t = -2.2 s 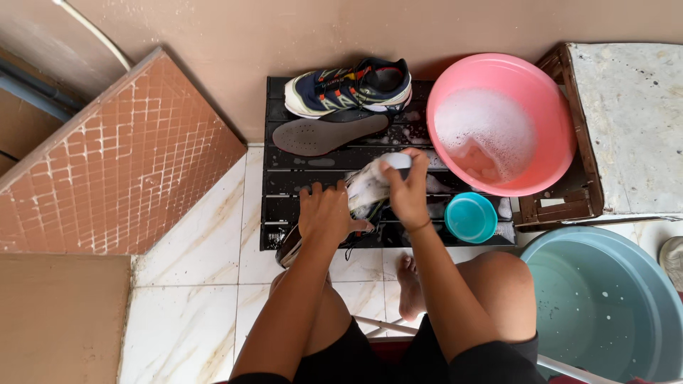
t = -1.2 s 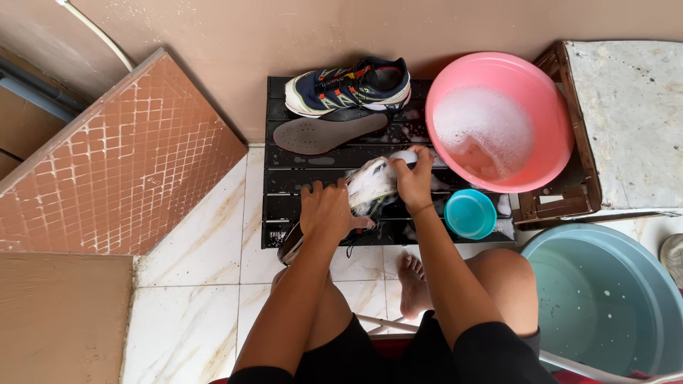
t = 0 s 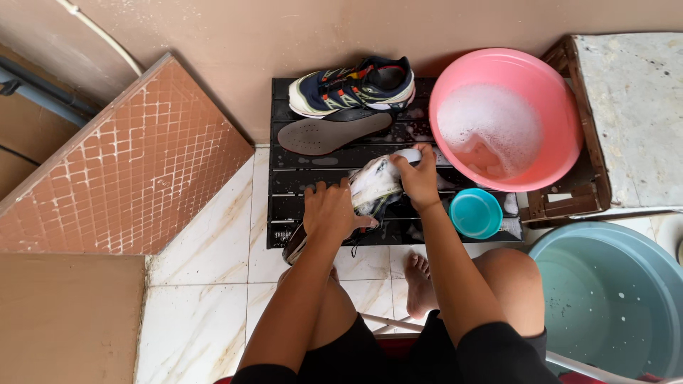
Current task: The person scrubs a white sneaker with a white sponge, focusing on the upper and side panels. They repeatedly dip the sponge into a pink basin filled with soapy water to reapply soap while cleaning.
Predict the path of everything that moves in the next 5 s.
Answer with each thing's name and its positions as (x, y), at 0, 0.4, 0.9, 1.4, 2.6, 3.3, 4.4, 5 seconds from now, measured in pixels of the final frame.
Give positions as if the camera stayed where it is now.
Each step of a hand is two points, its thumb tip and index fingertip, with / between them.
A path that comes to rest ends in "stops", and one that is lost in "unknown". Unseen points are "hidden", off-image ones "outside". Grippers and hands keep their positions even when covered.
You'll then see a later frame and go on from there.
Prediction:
soapy sneaker with white sole: (357, 201) (358, 201) (358, 198) (352, 210) (338, 217) stops
round white scrubber: (407, 157) (399, 155) (395, 154) (409, 167) (372, 190) stops
left hand: (372, 223)/(342, 182) (373, 223)/(344, 184) (371, 224)/(342, 184) (362, 235)/(338, 196) (356, 241)/(324, 206) (344, 232)/(330, 194) stops
right hand: (397, 155)/(413, 153) (387, 149)/(405, 149) (384, 153)/(402, 147) (404, 160)/(413, 162) (358, 200)/(372, 178) (350, 200)/(364, 183) (353, 195)/(377, 190) (356, 201)/(377, 196)

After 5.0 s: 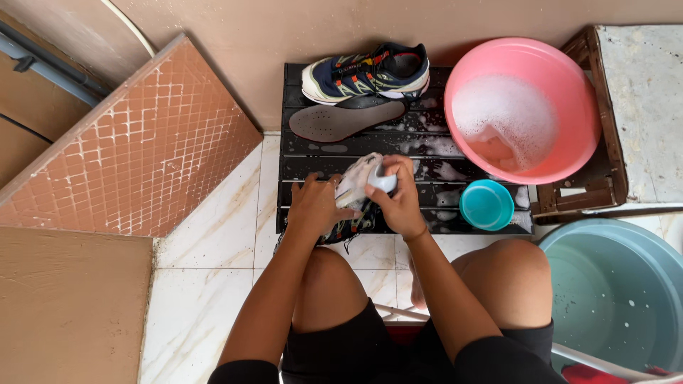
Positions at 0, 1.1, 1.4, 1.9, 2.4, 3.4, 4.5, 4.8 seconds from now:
round white scrubber: (382, 180) (385, 172) (384, 169) (389, 146) (381, 143) stops
right hand: (365, 186)/(387, 181) (367, 174)/(385, 168) (367, 174)/(387, 166) (379, 149)/(396, 132) (373, 143)/(383, 131) (373, 141)/(385, 128) stops

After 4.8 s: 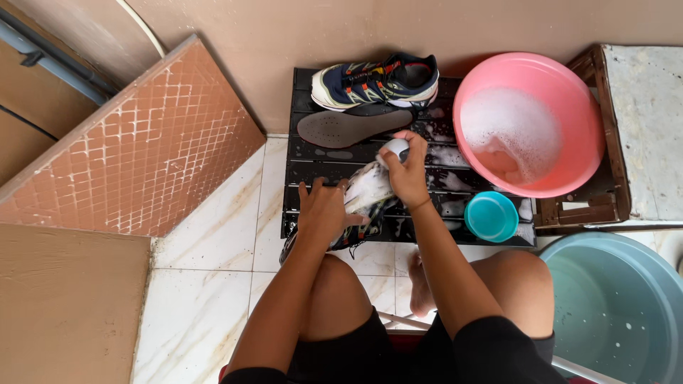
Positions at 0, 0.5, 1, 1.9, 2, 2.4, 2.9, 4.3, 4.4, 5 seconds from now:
soapy sneaker with white sole: (353, 202) (353, 203) (353, 204) (365, 192) (370, 188) (382, 201) (384, 204) (385, 210) stops
round white scrubber: (394, 150) (400, 160) (402, 167) (447, 192) (445, 190) (411, 163) (410, 156) (407, 161) (409, 152) (399, 162)
left hand: (365, 221)/(343, 183) (367, 223)/(344, 183) (365, 222)/(343, 181) (375, 204)/(349, 174) (384, 204)/(352, 177) (405, 216)/(363, 183) (393, 223)/(367, 194) (391, 231)/(360, 200) stops
right hand: (384, 150)/(397, 138) (393, 159)/(405, 150) (387, 170)/(402, 160) (458, 179)/(450, 173) (463, 170)/(445, 170) (393, 180)/(412, 148) (395, 162)/(413, 148) (393, 171)/(411, 148) (393, 161)/(415, 144) (384, 176)/(397, 162)

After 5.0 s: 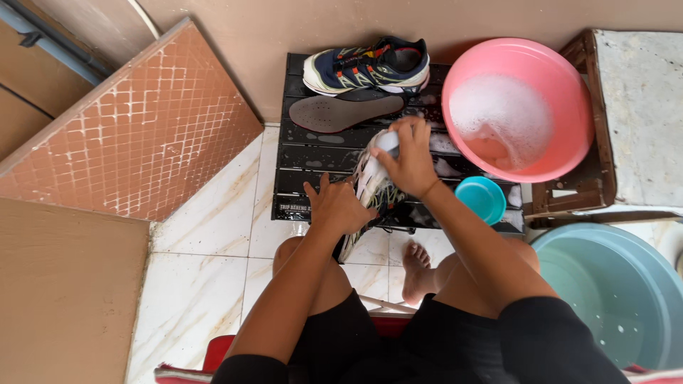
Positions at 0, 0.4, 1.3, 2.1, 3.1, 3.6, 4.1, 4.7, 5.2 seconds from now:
round white scrubber: (386, 143) (373, 175) (395, 142) (407, 139) stops
left hand: (381, 209)/(352, 182) (381, 208)/(352, 184) (379, 207)/(352, 182) (388, 187)/(360, 165) (371, 158)/(369, 156) (367, 158)/(367, 156) (371, 159)/(370, 155) stops
right hand: (372, 157)/(385, 143) (360, 191)/(369, 167) (380, 151)/(394, 134) (397, 146)/(416, 132) stops

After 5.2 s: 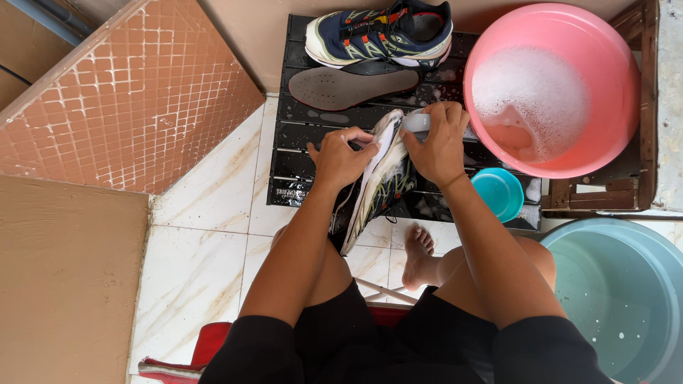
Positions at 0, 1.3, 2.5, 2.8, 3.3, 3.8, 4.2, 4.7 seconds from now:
round white scrubber: (415, 123) (396, 136) (383, 142) (399, 135) (408, 120) (408, 120) (406, 123) (405, 128)
right hand: (406, 131)/(425, 118) (386, 147)/(393, 132) (362, 152)/(383, 136) (382, 144)/(396, 128) (393, 122)/(415, 112) (392, 120)/(413, 113) (387, 128)/(411, 115) (391, 131)/(406, 128)

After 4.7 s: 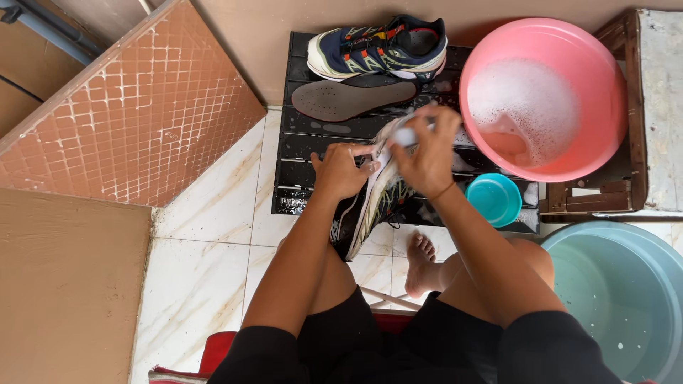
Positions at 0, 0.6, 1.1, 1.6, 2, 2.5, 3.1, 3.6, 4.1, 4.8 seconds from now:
round white scrubber: (404, 137) (387, 157) (399, 146) (385, 167) (408, 131) (506, 127) (400, 137) (403, 139) (409, 139) (398, 159)
left hand: (374, 164)/(373, 148) (372, 164)/(372, 145) (383, 227)/(359, 173) (379, 222)/(358, 174) (378, 219)/(358, 170) (377, 220)/(358, 169) (377, 221)/(359, 167) (376, 222)/(362, 168) (381, 218)/(362, 166) (391, 214)/(364, 169)
right hand: (391, 139)/(406, 136) (371, 166)/(385, 152) (387, 156)/(390, 137) (373, 182)/(374, 167) (396, 139)/(414, 123) (500, 128)/(517, 118) (392, 143)/(400, 129) (394, 149)/(403, 134) (401, 146)/(413, 135) (386, 162)/(387, 154)

